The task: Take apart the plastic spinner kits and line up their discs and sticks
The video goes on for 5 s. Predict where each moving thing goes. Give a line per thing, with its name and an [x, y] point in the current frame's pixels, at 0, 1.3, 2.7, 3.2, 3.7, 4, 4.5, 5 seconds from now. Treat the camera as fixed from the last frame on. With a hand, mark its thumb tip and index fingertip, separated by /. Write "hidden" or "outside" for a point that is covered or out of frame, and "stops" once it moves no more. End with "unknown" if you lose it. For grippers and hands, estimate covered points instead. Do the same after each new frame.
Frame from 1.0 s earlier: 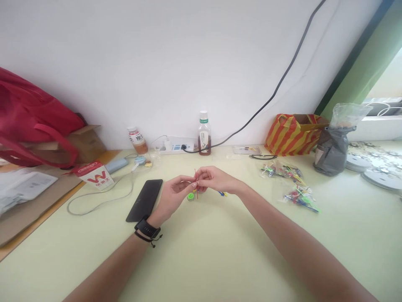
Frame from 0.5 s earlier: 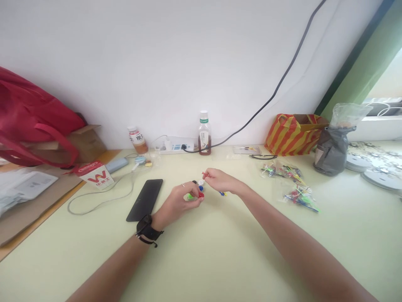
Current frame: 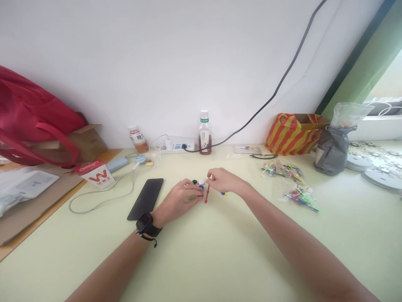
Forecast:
bunch of colored plastic sticks: [222, 193] [208, 194] [209, 190] stops
clear plastic kit bag: [271, 170] [271, 170] [271, 170] [271, 170] [260, 171] [247, 166] [273, 120] [267, 140]
left hand: [200, 197]/[205, 198] [203, 200]/[203, 178] [204, 196]/[198, 174] [201, 192]/[197, 172] [203, 182]/[204, 168] [225, 168]/[223, 159] [232, 191]/[230, 171] [230, 184]/[229, 183]
right hand: [207, 181]/[210, 179] [210, 190]/[208, 186] [213, 172]/[213, 170] [251, 165]/[250, 164] [254, 170]/[258, 171] [245, 164]/[247, 166] [251, 149]/[248, 150] [267, 144]/[265, 138]

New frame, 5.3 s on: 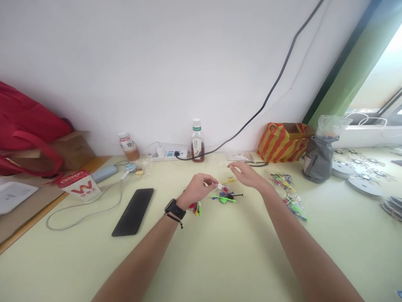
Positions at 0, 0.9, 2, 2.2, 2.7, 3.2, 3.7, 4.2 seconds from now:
white plastic disc: [220, 186] [210, 189] hidden hidden hidden [209, 195] [206, 193] hidden
white plastic stick: [217, 185] [211, 189] [217, 196] [217, 197] [219, 195] [217, 200] stops
yellow plastic stick: [232, 181] hidden hidden hidden hidden hidden [233, 181] [228, 191]
left hand: [219, 185]/[221, 187] [210, 185]/[211, 179] [215, 204]/[217, 202] [214, 203]/[216, 201] [213, 203]/[211, 200] [211, 198]/[211, 196] [217, 183]/[219, 178] [229, 188]/[231, 186]
right hand: [232, 167]/[228, 169] [226, 193]/[225, 190] [219, 201]/[218, 201] [219, 201]/[217, 200] [221, 199]/[219, 198] [241, 189]/[238, 191] [236, 176]/[235, 180] [226, 184]/[228, 188]

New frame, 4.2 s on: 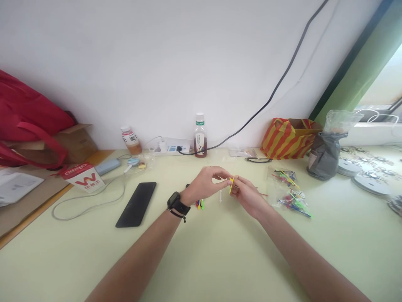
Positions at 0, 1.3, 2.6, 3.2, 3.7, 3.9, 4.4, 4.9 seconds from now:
yellow plastic disc: [231, 181] [218, 185] [216, 187] stops
yellow plastic stick: [232, 185] [224, 193] stops
green plastic disc: hidden hidden hidden [225, 189] [212, 199] [211, 196] [210, 192] [209, 193]
red plastic stick: [259, 193] [259, 193] [259, 193] [259, 193] [259, 193] [259, 193] [257, 185] [254, 178]
left hand: [232, 183]/[234, 181] [221, 189]/[222, 187] [216, 185]/[218, 177] [227, 194]/[228, 193] [212, 204]/[212, 200] [212, 202]/[212, 196] [211, 197]/[212, 188] [213, 190]/[212, 185]
right hand: [229, 178]/[231, 183] [238, 183]/[234, 179] [239, 184]/[241, 185] [228, 191]/[227, 190] [225, 194]/[220, 189] [223, 197]/[218, 199] [254, 186]/[252, 188] [258, 182]/[256, 184]

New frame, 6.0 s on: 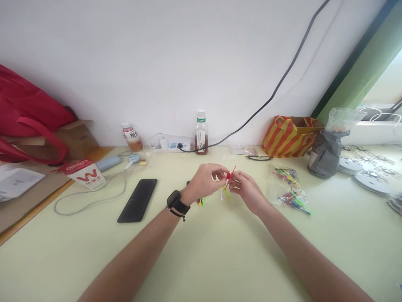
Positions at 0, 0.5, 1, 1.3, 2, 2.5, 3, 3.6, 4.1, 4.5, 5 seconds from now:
red plastic disc: [228, 176] [228, 179] [221, 190] [217, 195] [216, 190] stops
red plastic stick: [230, 178] [230, 183] [230, 179] [230, 183] [229, 193] stops
blue plastic disc: [247, 186] [247, 186] [247, 186] [247, 186] [248, 184] [250, 186] [249, 185] [237, 178] [226, 177] [226, 181] [220, 197]
blue plastic stick: hidden hidden hidden hidden [243, 183] [246, 184] [248, 184] [232, 177] [229, 177] [228, 183] [229, 180]
left hand: [225, 180]/[232, 177] [227, 184]/[235, 180] [222, 196]/[223, 194] [219, 200]/[220, 200] [219, 194]/[222, 188] [210, 196]/[215, 184] [213, 190]/[215, 180] [231, 186]/[230, 175] [231, 183]/[229, 178] [227, 186]/[231, 184] [221, 204]/[222, 203]
right hand: [232, 173]/[230, 179] [230, 180]/[229, 181] [230, 186]/[226, 179] [226, 191]/[221, 190] [246, 185]/[246, 186] [254, 183]/[252, 185] [255, 185]/[256, 185] [229, 177]/[234, 178] [228, 181]/[231, 175] [228, 185]/[228, 181] [234, 182]/[230, 177]

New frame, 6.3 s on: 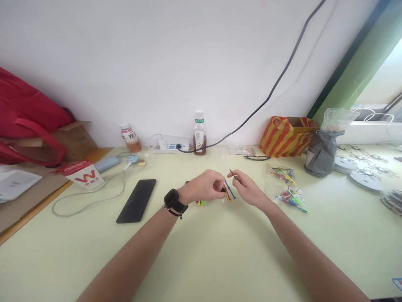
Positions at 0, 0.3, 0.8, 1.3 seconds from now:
black plastic disc: [223, 190] [216, 196] stops
black plastic stick: [234, 174] [232, 182] [231, 185] [227, 192]
left hand: [225, 196]/[220, 195] [219, 203]/[220, 200] [219, 197]/[219, 190] [208, 176]/[208, 173]
right hand: [234, 182]/[229, 179] [238, 186]/[233, 183] [236, 187]/[230, 188] [229, 191]/[224, 193]

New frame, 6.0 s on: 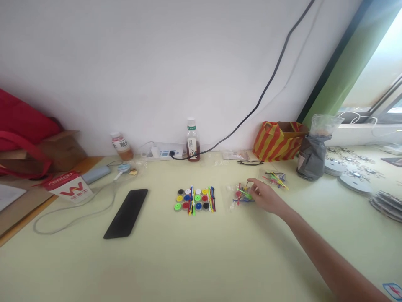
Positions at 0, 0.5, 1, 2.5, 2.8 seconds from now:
clear plastic kit bag: [242, 195] [246, 186] hidden hidden hidden
black plastic spinner: hidden hidden [236, 187] [230, 190] [228, 192]
right hand: [252, 191]/[247, 183] [259, 174]/[247, 171] unknown

